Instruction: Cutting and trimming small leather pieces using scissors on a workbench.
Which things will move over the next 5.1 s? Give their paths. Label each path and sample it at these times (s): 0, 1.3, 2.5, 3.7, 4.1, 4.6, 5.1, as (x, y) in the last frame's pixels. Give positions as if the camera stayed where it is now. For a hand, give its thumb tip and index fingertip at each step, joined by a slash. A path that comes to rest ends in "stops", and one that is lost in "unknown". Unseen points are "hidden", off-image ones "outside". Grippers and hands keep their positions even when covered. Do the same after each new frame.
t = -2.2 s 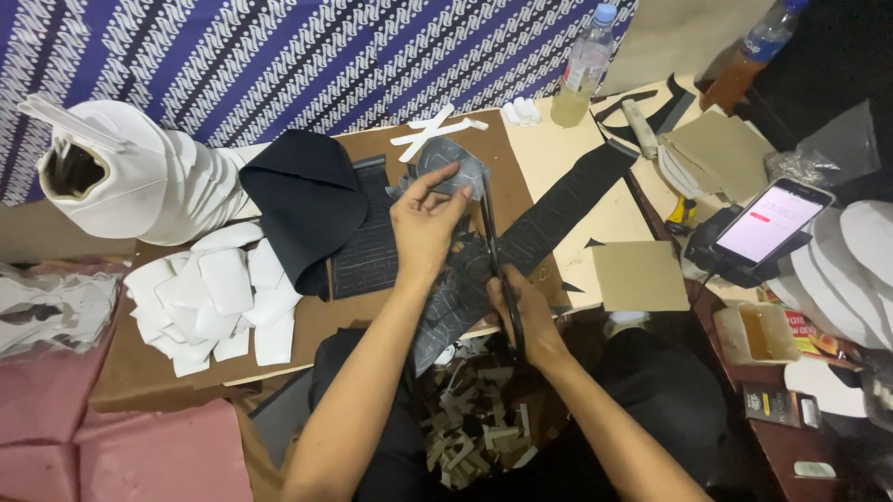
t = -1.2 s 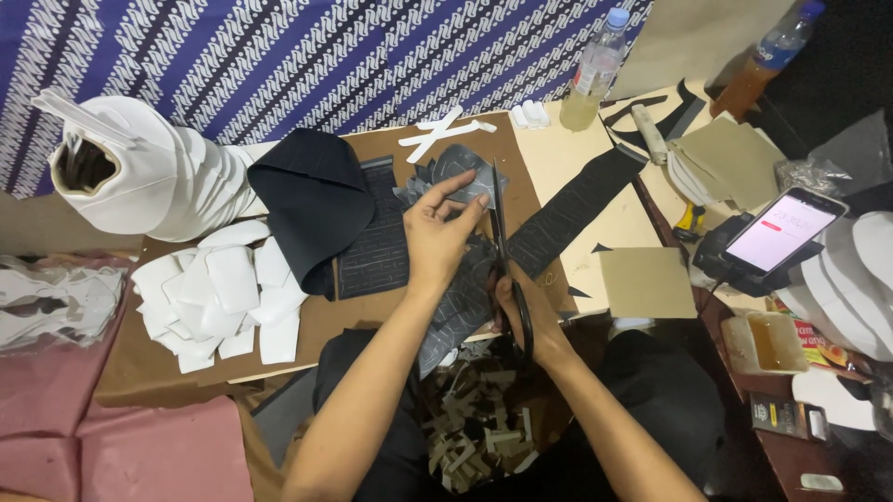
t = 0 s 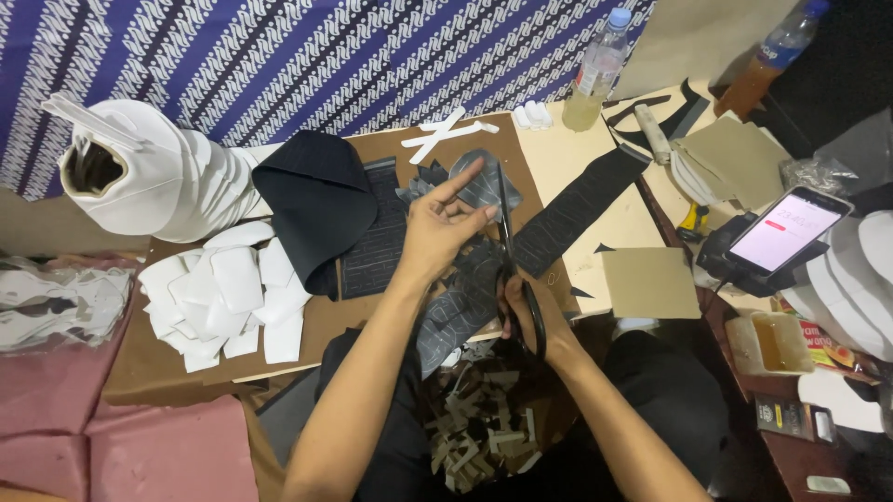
large black scissors: (509, 259) (516, 253) (521, 259) (583, 239) (594, 244) (680, 224) (671, 221)
long black leather strip with traced outlines: (550, 234) (550, 234) (550, 234) (532, 254) (526, 246) (559, 216) (549, 225)
small grey-black leather piece: (483, 181) (487, 204) (498, 217) (444, 213) hidden hidden hidden
left hand: (490, 218)/(476, 173) (476, 207)/(453, 166) (498, 196)/(502, 210) (468, 289)/(454, 266) (501, 205)/(503, 209) (489, 220)/(462, 225) (524, 217)/(522, 169)
right hand: (510, 272)/(500, 301) (543, 262)/(504, 305) (522, 280)/(517, 315) (591, 238)/(563, 285) (549, 228)/(555, 261) (598, 213)/(625, 221) (581, 221)/(616, 230)

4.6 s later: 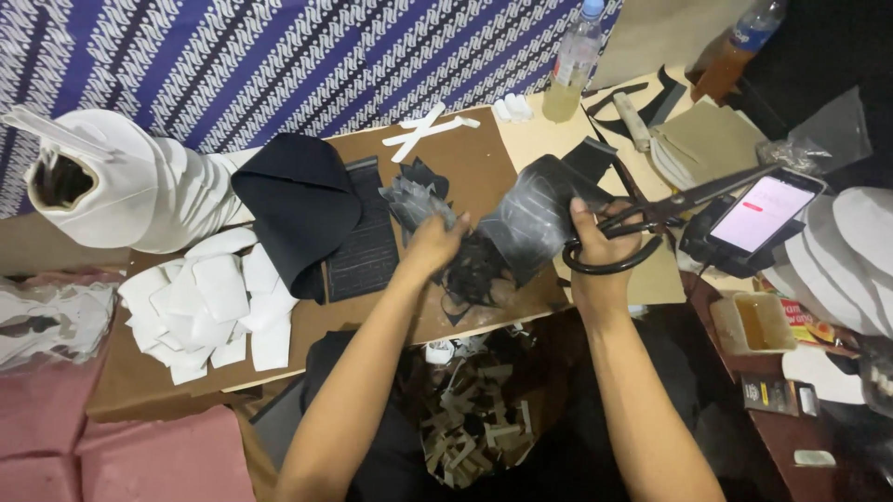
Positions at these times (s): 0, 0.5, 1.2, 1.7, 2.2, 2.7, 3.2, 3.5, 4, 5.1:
large black scissors: (656, 212) (647, 209) (585, 219) (492, 271) (504, 256) (503, 258) (502, 261) (502, 261) (501, 264) (513, 253)
long black leather strip with traced outlines: (537, 209) (528, 219) (496, 193) (466, 203) (478, 191) (474, 180) (476, 179) (475, 179) (474, 178) (488, 183)
left hand: (469, 216)/(444, 222) (500, 212)/(497, 163) (487, 162)/(468, 139) (449, 172)/(430, 150) (477, 187)/(459, 160) (477, 188)/(458, 159) (477, 190)/(456, 161) (477, 193)/(456, 164) (478, 192)/(455, 165) (495, 206)/(474, 176)
right hand: (575, 204)/(602, 212) (559, 214)/(594, 220) (582, 222)/(554, 241) (482, 291)/(492, 318) (500, 262)/(487, 290) (496, 263)/(493, 288) (495, 265)/(489, 294) (497, 265)/(487, 296) (487, 265)/(491, 305) (504, 259)/(500, 299)

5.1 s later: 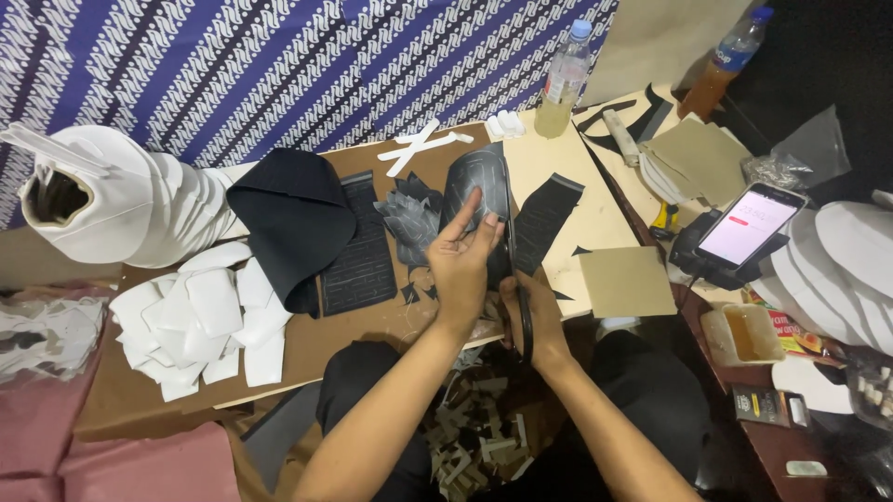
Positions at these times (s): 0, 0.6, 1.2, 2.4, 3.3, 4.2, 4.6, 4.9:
large black scissors: (513, 265) (532, 246) (537, 246) (529, 250) (524, 262) stops
long black leather strip with traced outlines: (488, 198) (506, 206) (509, 206) (500, 218) (491, 216) (492, 211) stops
left hand: (496, 220)/(475, 191) (513, 232)/(495, 202) (505, 227)/(476, 185) (502, 213)/(477, 175) (489, 214)/(471, 162) (498, 219)/(481, 165) (496, 225)/(482, 161) (503, 236)/(493, 169)
right hand: (505, 271)/(500, 311) (531, 254)/(515, 282) (540, 258)/(524, 295) (529, 266)/(517, 294) (529, 281)/(521, 322) (529, 283)/(521, 330) (526, 293)/(518, 335) (529, 289)/(515, 323)

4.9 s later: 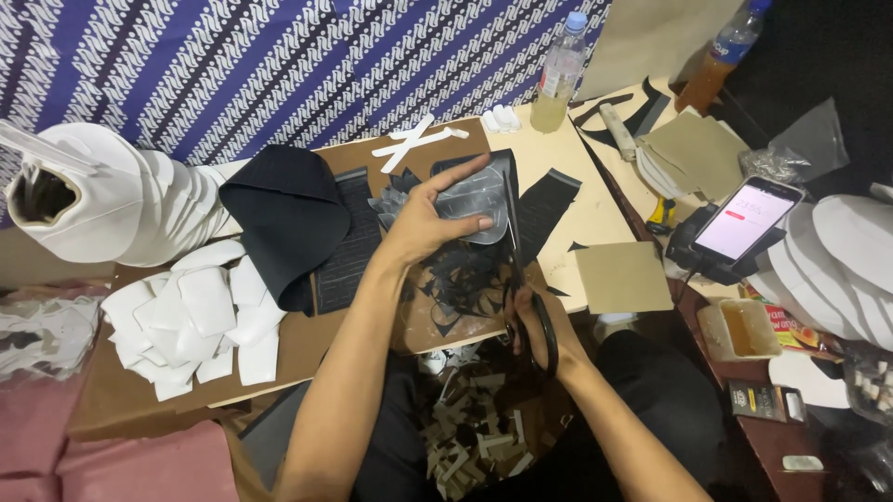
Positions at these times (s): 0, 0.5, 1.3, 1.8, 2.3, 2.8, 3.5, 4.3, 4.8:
large black scissors: (518, 265) (517, 266) (514, 273) (517, 265) (513, 273) (509, 280) (505, 289) stops
long black leather strip with traced outlines: (491, 206) (493, 200) (505, 202) (511, 204) (511, 209) (503, 214) (501, 225) (508, 232) (515, 237)
left hand: (497, 233)/(486, 166) (491, 216)/(475, 152) (491, 225)/(482, 156) (503, 223)/(488, 168) (494, 224)/(485, 166) (479, 237)/(485, 172) (475, 238)/(490, 182) (482, 248)/(499, 188) (487, 255)/(506, 195)
right hand: (524, 286)/(510, 320) (525, 288)/(515, 328) (522, 286)/(511, 324) (523, 288)/(503, 317) (521, 293)/(508, 330) (519, 305)/(518, 344) (512, 314)/(517, 356) (513, 311)/(519, 353) (513, 305)/(519, 349)

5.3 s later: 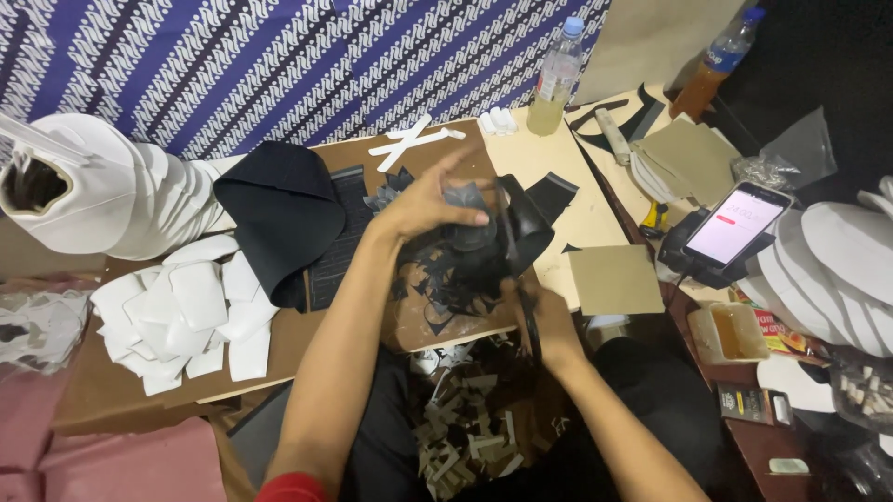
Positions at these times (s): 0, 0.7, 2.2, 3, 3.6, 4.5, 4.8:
large black scissors: (519, 279) (569, 209) (494, 266) (496, 265) (493, 268) (492, 269) (499, 271)
small grey-black leather piece: (469, 216) (487, 211) (455, 182) (468, 187) (466, 189) (459, 199) (474, 223)
left hand: (490, 230)/(483, 148) (472, 223)/(450, 164) (476, 208)/(462, 180) (480, 217)/(466, 177) (477, 219)/(464, 171) (462, 204)/(447, 166) (480, 234)/(472, 217)
right hand: (504, 284)/(510, 323) (510, 228)/(536, 228) (495, 278)/(486, 313) (504, 274)/(489, 312) (507, 280)/(492, 318) (503, 285)/(493, 319) (519, 278)/(494, 315)

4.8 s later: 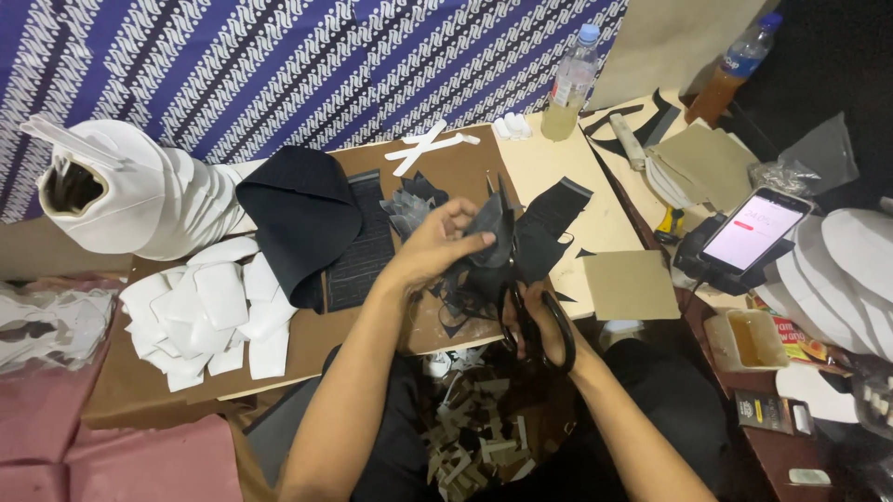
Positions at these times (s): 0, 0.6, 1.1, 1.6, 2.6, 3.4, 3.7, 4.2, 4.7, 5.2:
large black scissors: (513, 276) (512, 270) (513, 269) (510, 268) (598, 244) (642, 222) (635, 212) (643, 218) (631, 193) (564, 230)
long black leather strip with traced outlines: (539, 237) (539, 237) (539, 237) (539, 237) (515, 187) (516, 240) (522, 245) (529, 221) (522, 217) (485, 200)
left hand: (495, 239)/(486, 222) (489, 207)/(493, 231) (486, 206)/(494, 228) (467, 205)/(479, 217) (509, 214)/(500, 186) (491, 262)/(495, 186) (515, 281)/(530, 253) (528, 252)/(499, 202) (523, 240)/(496, 185) (468, 182)/(461, 176)
right hand: (535, 284)/(508, 320) (524, 284)/(510, 319) (525, 283)/(516, 328) (513, 284)/(519, 325) (584, 239)/(565, 272) (571, 207)/(600, 212) (560, 197)/(581, 206) (564, 201)/(596, 206) (548, 201)/(583, 196) (511, 283)/(541, 269)

